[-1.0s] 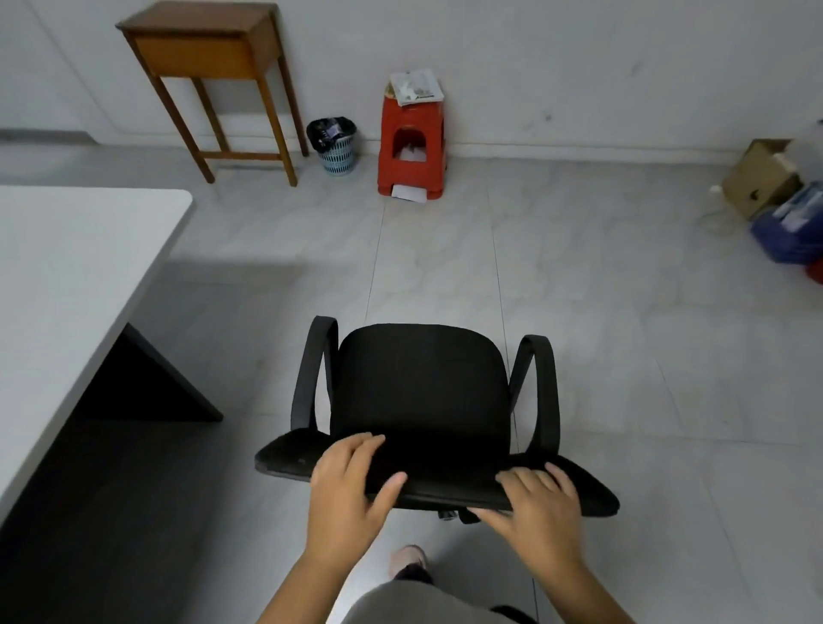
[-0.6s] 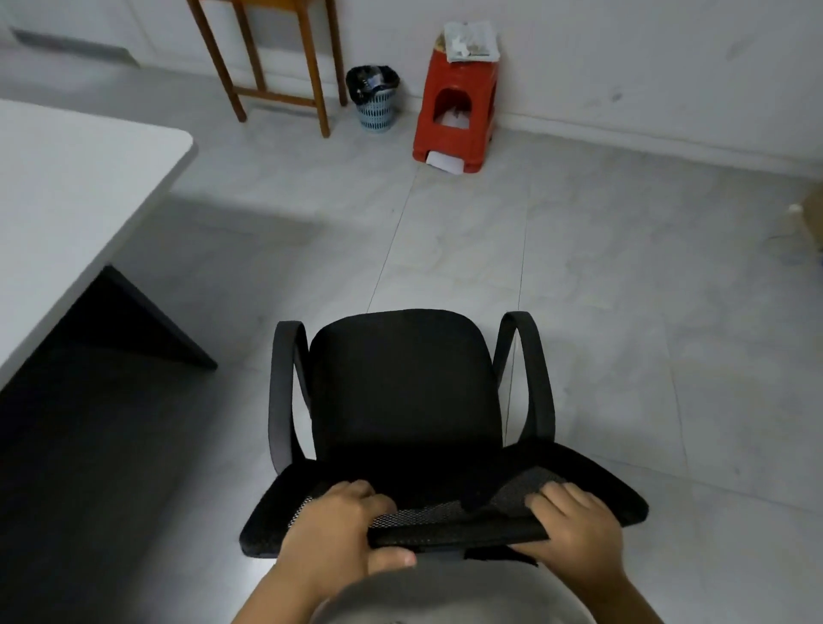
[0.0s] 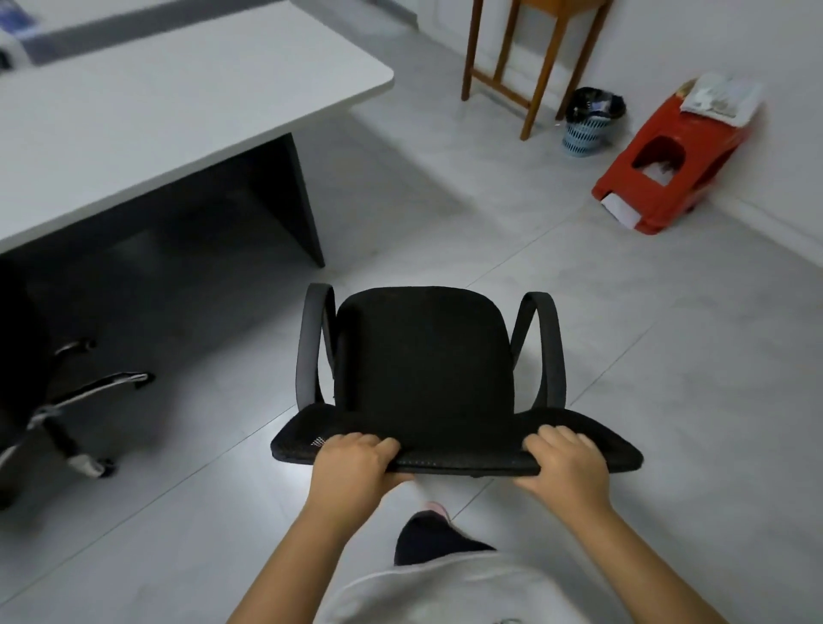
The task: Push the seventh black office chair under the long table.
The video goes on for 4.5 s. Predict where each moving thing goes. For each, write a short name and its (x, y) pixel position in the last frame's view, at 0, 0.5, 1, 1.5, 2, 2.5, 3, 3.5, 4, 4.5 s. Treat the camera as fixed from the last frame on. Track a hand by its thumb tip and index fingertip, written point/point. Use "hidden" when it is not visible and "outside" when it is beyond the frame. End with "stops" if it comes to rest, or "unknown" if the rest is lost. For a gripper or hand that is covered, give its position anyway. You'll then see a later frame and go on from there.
black office chair with armrests: (431, 386) (426, 476) (410, 423) (307, 372) (159, 326) (95, 263) (105, 213) (133, 179) (167, 152) (169, 156)
left hand: (410, 518)/(388, 485) outside/(432, 615) (427, 506)/(395, 530) (301, 425)/(280, 472) (124, 366)/(109, 409) (76, 306)/(53, 327) (69, 238)/(49, 264) (120, 201)/(103, 218) (138, 162)/(120, 184) (136, 170)/(118, 186)
right hand: (501, 463)/(532, 461) (525, 527)/(562, 506) (499, 431)/(521, 417) (378, 374)/(409, 354) (240, 340)/(278, 326) (156, 261)/(214, 264) (167, 229)/(200, 220) (180, 163)/(226, 172) (188, 130)/(230, 140) (197, 148)/(226, 143)

